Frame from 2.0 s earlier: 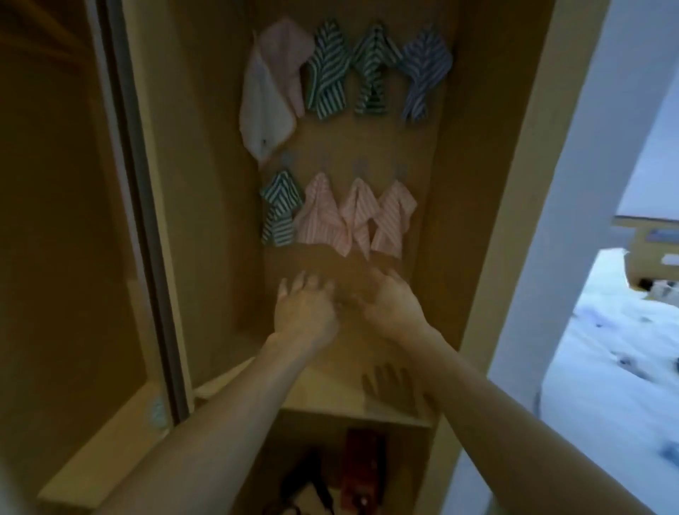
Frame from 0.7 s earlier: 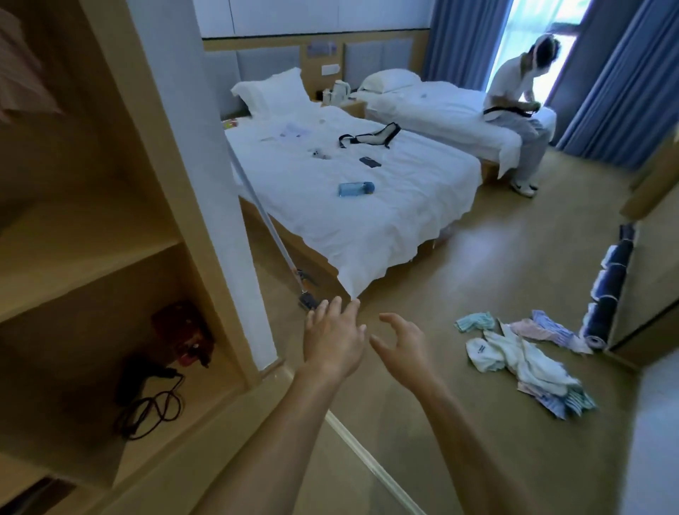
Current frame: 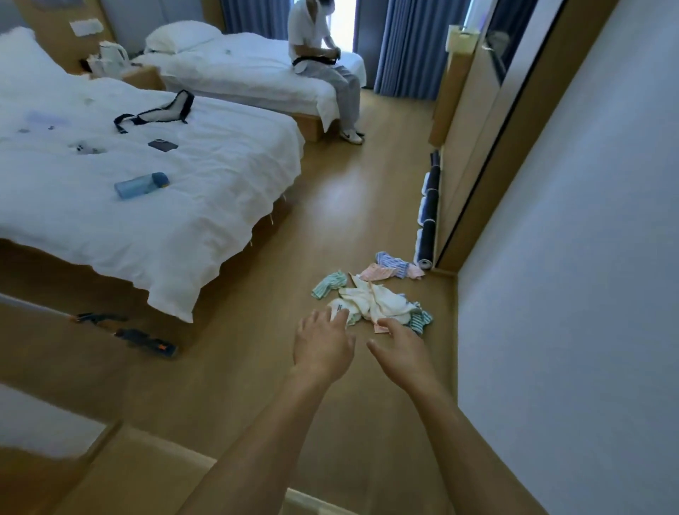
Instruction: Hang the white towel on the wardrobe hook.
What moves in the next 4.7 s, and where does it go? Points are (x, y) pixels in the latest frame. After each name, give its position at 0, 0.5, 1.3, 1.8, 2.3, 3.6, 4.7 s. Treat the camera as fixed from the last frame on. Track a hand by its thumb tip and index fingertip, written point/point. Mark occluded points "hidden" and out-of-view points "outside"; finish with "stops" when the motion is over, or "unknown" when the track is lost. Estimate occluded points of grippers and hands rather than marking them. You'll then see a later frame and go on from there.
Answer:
white towel with yellow trim and bear logo: (387, 304) (387, 304) (387, 304) (387, 304) (387, 304) (407, 272) (334, 110)
left hand: (353, 328)/(346, 305) (409, 274)/(405, 263) (406, 259)/(399, 255) (400, 287)/(391, 283) (388, 304)/(376, 300) (405, 251)/(403, 240) (319, 57)/(317, 57)
right hand: (370, 339)/(377, 318) (432, 279)/(435, 271) (431, 253)/(431, 252) (413, 279)/(412, 278) (398, 305)/(397, 302) (406, 247)/(410, 251) (361, 67)/(359, 69)

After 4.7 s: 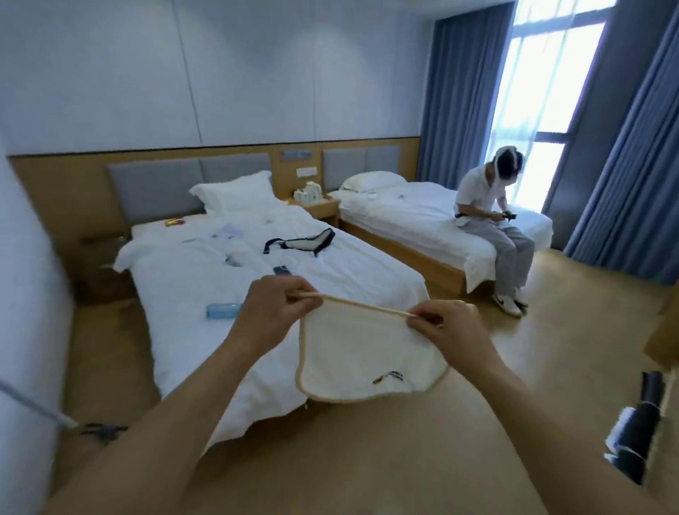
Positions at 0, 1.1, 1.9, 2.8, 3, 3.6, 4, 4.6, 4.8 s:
white towel with yellow trim and bear logo: (366, 354) outside hidden hidden hidden outside outside outside outside
right hand: (409, 322)/(405, 324) outside unknown

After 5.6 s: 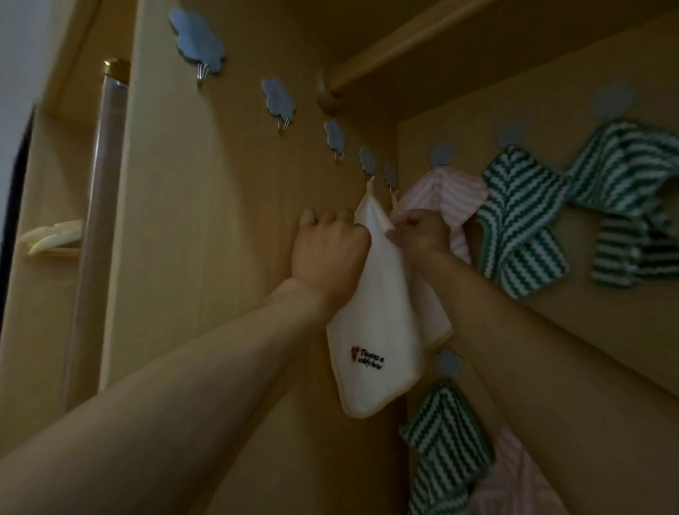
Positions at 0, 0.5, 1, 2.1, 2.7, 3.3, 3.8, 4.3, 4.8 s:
white towel with yellow trim and bear logo: (373, 313) (387, 312) (388, 304) (388, 304) hidden hidden hidden hidden hidden
left hand: (340, 242)/(353, 249) (323, 285)/(336, 289) (288, 423)/(312, 367) unknown
right hand: (389, 234)/(390, 225) (422, 293)/(434, 264) (435, 439)/(442, 400) unknown

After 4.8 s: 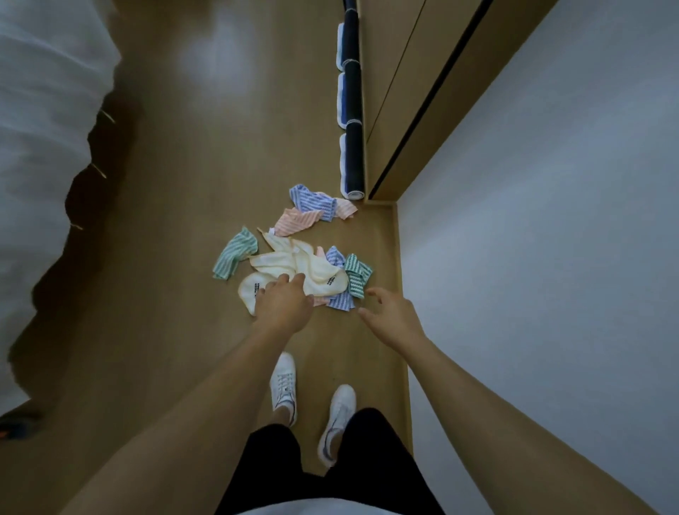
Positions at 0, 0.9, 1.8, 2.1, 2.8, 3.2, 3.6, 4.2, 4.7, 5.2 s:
white towel with yellow trim and label: (321, 275) (321, 275) (312, 275) (314, 254) (280, 151) (233, 100) (92, 67) outside hidden hidden
left hand: (311, 294)/(300, 276) (309, 268)/(299, 264) (294, 261)/(293, 263) (296, 254)/(294, 255) (250, 165)/(243, 152) (187, 33)/(184, 39) outside unknown
right hand: (361, 307)/(365, 294) (337, 261)/(335, 254) (311, 253)/(309, 253) (322, 237)/(323, 237) (286, 113)/(287, 116) (199, 25)/(200, 29) outside outside unknown

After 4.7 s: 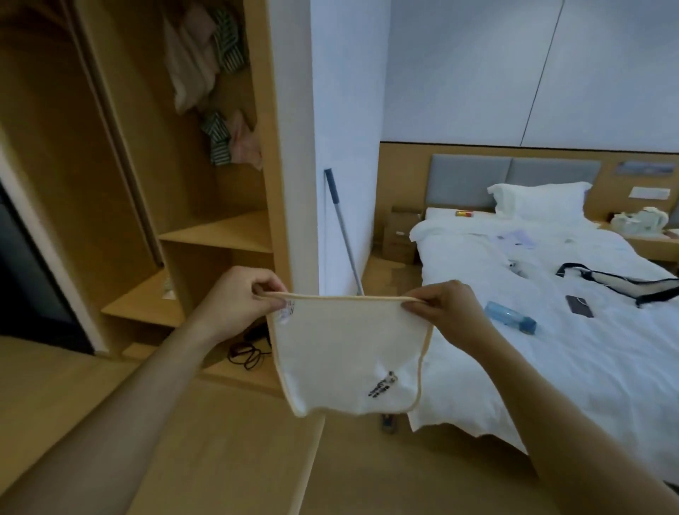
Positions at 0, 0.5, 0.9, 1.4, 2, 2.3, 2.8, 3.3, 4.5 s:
white towel with yellow trim and label: (350, 354) (186, 290) (133, 218) (155, 167) (135, 125) (135, 119) (154, 84) (162, 70) (158, 70)
left hand: (287, 300)/(288, 299) (177, 225)/(171, 218) (147, 171)/(151, 170) (142, 124)/(144, 122) (126, 77)/(128, 77) (128, 67)/(128, 67) (145, 62)/(139, 50) (133, 42)/(139, 36) (131, 51)/(138, 51)
right hand: (405, 305)/(408, 314) (256, 271)/(255, 275) (152, 176)/(151, 174) (146, 127)/(141, 126) (132, 80)/(130, 80) (133, 70)/(130, 69) (150, 28)/(154, 29) (151, 6)/(156, 6) (161, 34)/(162, 32)

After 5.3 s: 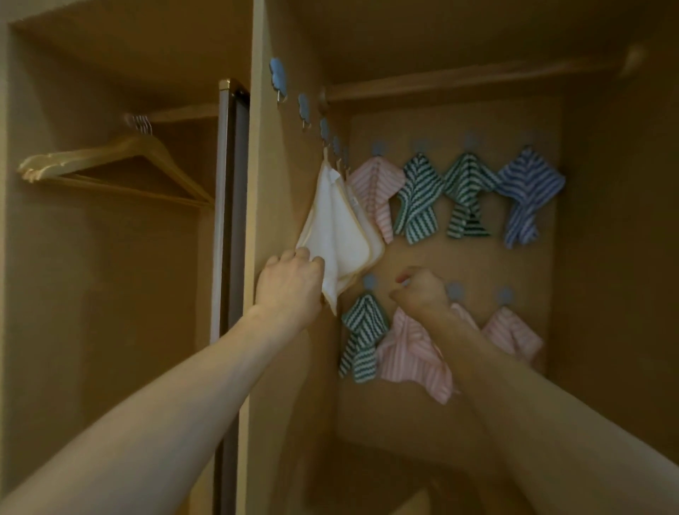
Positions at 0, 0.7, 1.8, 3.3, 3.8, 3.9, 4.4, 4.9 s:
white towel with yellow trim and label: (332, 231) (346, 248) hidden hidden hidden hidden hidden hidden
left hand: (305, 280)/(314, 272) (408, 469)/(397, 414) unknown
right hand: (393, 287)/(396, 281) (452, 492)/(452, 436) unknown

